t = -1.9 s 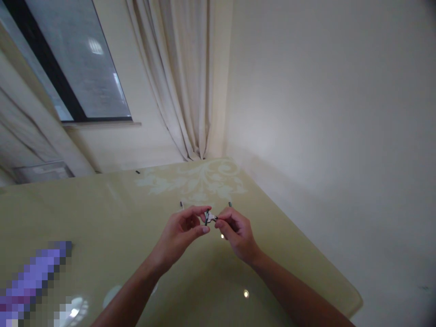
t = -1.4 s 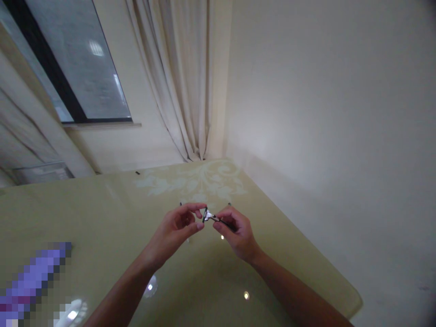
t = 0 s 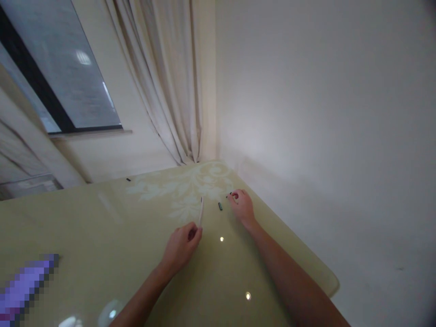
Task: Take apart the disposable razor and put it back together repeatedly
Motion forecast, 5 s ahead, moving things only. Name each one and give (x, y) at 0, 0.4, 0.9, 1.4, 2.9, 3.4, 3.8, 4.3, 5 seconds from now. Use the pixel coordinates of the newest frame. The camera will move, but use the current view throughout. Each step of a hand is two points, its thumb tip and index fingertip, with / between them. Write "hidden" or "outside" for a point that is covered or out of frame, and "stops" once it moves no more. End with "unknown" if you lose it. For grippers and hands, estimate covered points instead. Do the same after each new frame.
black and silver razor handle: (234, 196) (233, 205) stops
black and green razor cartridge: (220, 206) (219, 206) (207, 212) (206, 220) (191, 218) stops
white toothbrush with dark bristles: (201, 217) (241, 196) (223, 201) (212, 208) (200, 217) (197, 221) (193, 226) (196, 219) (196, 222)
left hand: (201, 227)/(195, 240) (221, 208)/(220, 208) (210, 215)/(205, 208) (206, 226)/(203, 222) (191, 223)/(195, 212) (191, 225)/(196, 213) stops
right hand: (228, 195)/(230, 200) (233, 186)/(232, 200) (210, 206)/(212, 213) (206, 216)/(210, 220) (203, 216)/(215, 232) (202, 221)/(213, 239) stops

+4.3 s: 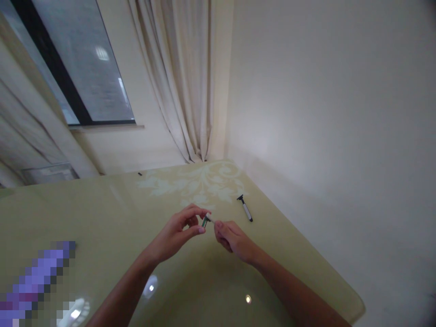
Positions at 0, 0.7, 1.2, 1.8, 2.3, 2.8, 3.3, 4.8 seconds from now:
black and green razor cartridge: (205, 222) (206, 219) (208, 219) (206, 217) (205, 216) (205, 215) (206, 216) (227, 209)
white toothbrush with dark bristles: (217, 224) (218, 228) (221, 222) (226, 219) (223, 223) (221, 227) (220, 231) (269, 199)
left hand: (205, 226)/(211, 214) (207, 227)/(211, 214) (209, 224)/(212, 213) (207, 222)/(211, 211) (207, 220)/(211, 210) (207, 221)/(211, 210) (207, 222)/(210, 212) (233, 215)/(228, 205)
right hand: (216, 221)/(224, 242) (216, 222)/(223, 243) (217, 219)/(223, 241) (219, 217)/(226, 238) (218, 219)/(226, 240) (218, 222)/(226, 243) (217, 224)/(226, 245) (249, 194)/(245, 190)

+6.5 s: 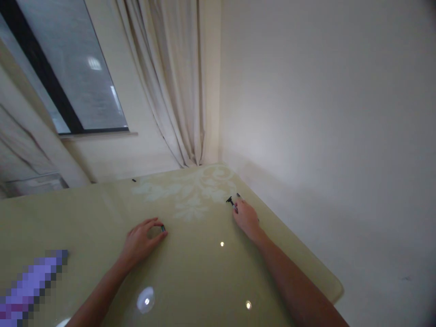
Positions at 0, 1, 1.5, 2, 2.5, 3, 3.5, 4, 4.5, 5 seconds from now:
black and silver razor handle: (235, 208) (164, 231) (164, 231) (164, 231) (161, 230) (216, 228) (215, 234) (238, 211) (240, 213) (233, 221)
black and green razor cartridge: (229, 199) (160, 217) (160, 217) (160, 217) (156, 217) (211, 212) (206, 222) (223, 209) (227, 206) (227, 206)
black and green razor cartridge: (163, 229) (153, 229) (149, 232) stops
white toothbrush with dark bristles: (240, 198) (240, 198) (241, 206) (174, 221) (178, 218) stops
left hand: (164, 230)/(163, 226) (154, 232)/(155, 226) (151, 235)/(153, 227) (150, 234)/(151, 226) (165, 232)/(158, 244) (207, 229)/(202, 237) (208, 230)/(207, 219) (224, 215)/(222, 208) (212, 215)/(210, 206) (146, 237)/(148, 231)
right hand: (235, 209)/(233, 207) (178, 220)/(177, 214) (245, 209)/(240, 206) (181, 229)/(176, 224) (185, 221)/(185, 219) (209, 219)/(208, 229) (212, 224)/(216, 241) (245, 192)/(239, 210) (245, 191)/(240, 209) (233, 199)/(232, 217)

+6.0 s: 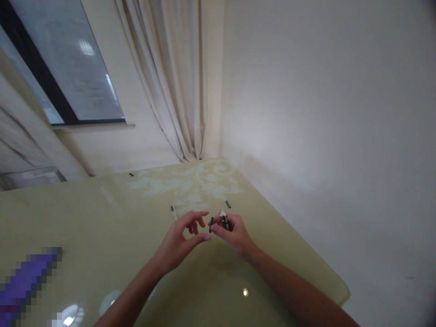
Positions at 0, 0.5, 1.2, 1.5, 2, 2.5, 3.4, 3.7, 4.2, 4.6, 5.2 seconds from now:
black and silver razor handle: (225, 223) (222, 230) (217, 228) (217, 228) (217, 228) (217, 227) (223, 230) (217, 221) (245, 199) (242, 199) (243, 205)
black and green razor cartridge: (211, 224) (208, 230) (205, 221) (206, 224) (206, 224) (208, 224) (208, 224) (200, 216) (236, 192) stops
white toothbrush with dark bristles: (175, 215) (175, 215) (175, 215) (175, 215) (175, 215) (175, 215) (175, 215) (175, 215) (175, 215) (206, 217) (253, 206)
left hand: (209, 231)/(210, 218) (210, 232)/(212, 228) (205, 231)/(206, 216) (207, 233)/(208, 217) (207, 233)/(208, 218) (212, 232)/(211, 220) (210, 232)/(209, 218) (205, 225)/(203, 214) (184, 225)/(174, 239) (205, 222)/(198, 235) (227, 209)/(224, 201)
right hand: (210, 228)/(212, 228) (213, 236)/(211, 228) (216, 226)/(212, 234) (215, 225)/(211, 235) (215, 227)/(211, 237) (215, 228)/(214, 240) (213, 228)/(212, 237) (210, 227)/(210, 227) (241, 199)/(240, 201) (234, 197)/(235, 205) (242, 189)/(237, 203)

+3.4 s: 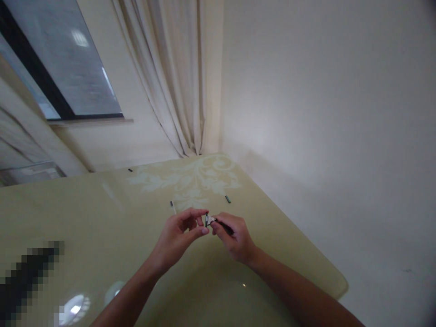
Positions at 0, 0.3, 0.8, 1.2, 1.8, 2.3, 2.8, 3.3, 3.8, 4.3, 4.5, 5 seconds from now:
black and silver razor handle: (221, 225) (216, 216) (245, 194) (242, 194) (242, 201) stops
black and green razor cartridge: (228, 199) (228, 199) (228, 199) (228, 199) (227, 199) (207, 219) (207, 226) (213, 235) (201, 225) (199, 222) stops
black and green razor cartridge: (206, 220) (199, 212) (236, 187) stops
white toothbrush with dark bristles: (174, 210) (174, 210) (174, 210) (204, 212) (250, 201) (235, 201) (216, 216) (218, 222) (212, 223) (212, 221) (208, 226) (211, 222)
left hand: (209, 227)/(208, 214) (204, 220)/(202, 209) (184, 220)/(174, 233) (204, 217)/(198, 230) (227, 204)/(223, 196) (206, 224)/(203, 213) (207, 234)/(205, 219) (214, 240)/(215, 222) (203, 231)/(202, 218) (198, 225)/(202, 215) stops
right hand: (212, 223)/(211, 232) (209, 222)/(209, 222) (241, 194)/(239, 196) (233, 192)/(235, 200) (241, 184)/(236, 199) (226, 197)/(225, 213) (208, 223)/(214, 231) (207, 228)/(212, 232) (214, 217)/(209, 229) (212, 221)/(204, 230) stops

